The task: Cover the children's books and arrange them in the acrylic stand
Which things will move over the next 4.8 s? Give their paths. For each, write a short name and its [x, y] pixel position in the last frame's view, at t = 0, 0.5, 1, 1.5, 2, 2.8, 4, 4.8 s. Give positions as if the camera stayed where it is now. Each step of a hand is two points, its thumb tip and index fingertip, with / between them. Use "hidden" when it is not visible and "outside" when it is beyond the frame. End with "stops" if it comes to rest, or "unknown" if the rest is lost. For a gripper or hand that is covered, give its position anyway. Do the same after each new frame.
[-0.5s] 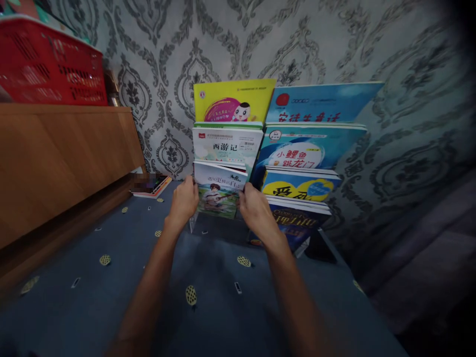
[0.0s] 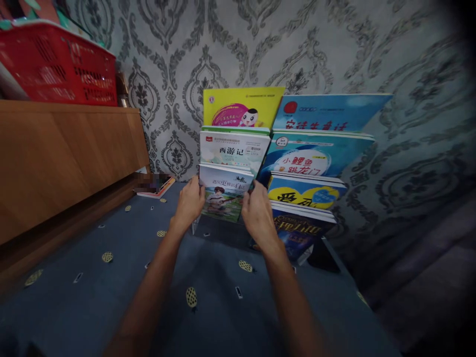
left hand: [201, 187]/[203, 184] [198, 187]/[202, 185] [198, 187]/[202, 184] [197, 187]/[201, 184] [197, 188]/[202, 183] [197, 185]/[197, 164] [200, 181]/[204, 160] [205, 185]/[200, 159]
right hand: [246, 192]/[242, 182] [244, 195]/[237, 192] [245, 202]/[241, 196] [243, 204]/[241, 199] [244, 203]/[241, 200] [237, 204]/[242, 200] [238, 208]/[240, 197] [237, 209]/[241, 197]

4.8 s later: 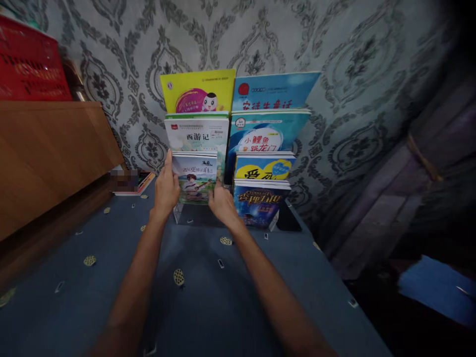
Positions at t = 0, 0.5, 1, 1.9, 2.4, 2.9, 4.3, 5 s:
left hand: [178, 173]/[170, 149] [173, 177]/[174, 166] [172, 180]/[175, 174] [171, 181]/[177, 172] [166, 179]/[171, 169] [170, 181]/[177, 176] [172, 181]/[176, 175] unknown

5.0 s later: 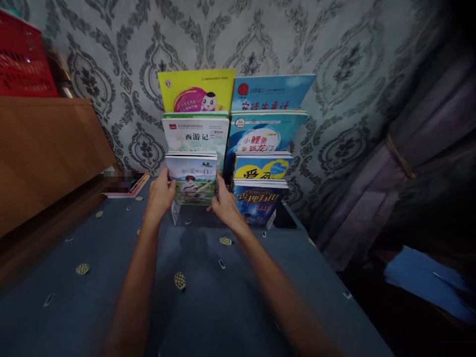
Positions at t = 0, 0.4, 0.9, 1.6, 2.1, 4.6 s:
right hand: [214, 200]/[215, 172] [214, 200]/[214, 172] [214, 200]/[214, 173] [215, 199]/[209, 175] [201, 250]/[193, 255] [193, 287]/[182, 293]

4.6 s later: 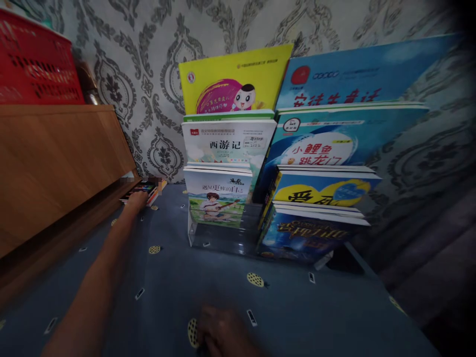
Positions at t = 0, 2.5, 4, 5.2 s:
black book with orange trim and colorful pictures: hidden hidden [178, 285] [232, 316]
right hand: [208, 342]/[194, 347] [209, 335]/[196, 352] [206, 339]/[193, 353] [236, 298]/[235, 271]

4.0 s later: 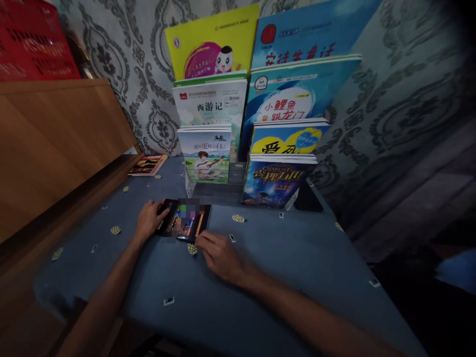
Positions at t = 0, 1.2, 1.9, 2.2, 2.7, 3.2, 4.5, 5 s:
black book with orange trim and colorful pictures: [182, 220] [218, 234] [229, 236] [227, 237] [227, 235] [227, 235] [230, 235] [231, 233]
left hand: [167, 208]/[163, 206] [199, 223]/[202, 220] [219, 227]/[226, 221] [203, 218]/[209, 216] [200, 219]/[210, 217] [195, 219]/[209, 217] [229, 241]/[242, 242] [256, 236]/[264, 233]
right hand: [202, 245]/[194, 252] [225, 228]/[225, 213] [243, 228]/[242, 214] [244, 228]/[243, 215] [243, 229]/[242, 216] [224, 247]/[214, 240] [257, 221]/[246, 216] [260, 217]/[248, 211]

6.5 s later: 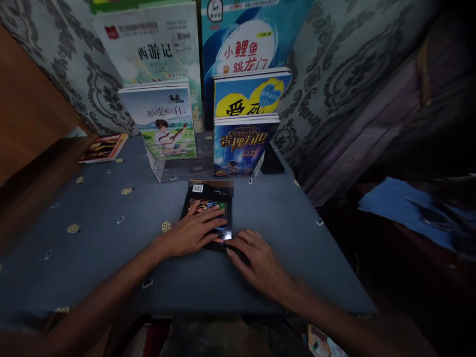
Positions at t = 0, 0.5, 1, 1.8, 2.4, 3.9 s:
left hand: [217, 235]/[227, 223] [225, 218]/[233, 208] [192, 190]/[197, 185] [189, 189]/[193, 184] [189, 190]/[193, 183] [223, 235]/[240, 235]
right hand: [228, 250]/[222, 245] [234, 238]/[230, 227] [230, 222]/[226, 220] [196, 186]/[195, 184] [225, 183]/[222, 178] [228, 183]/[225, 178]

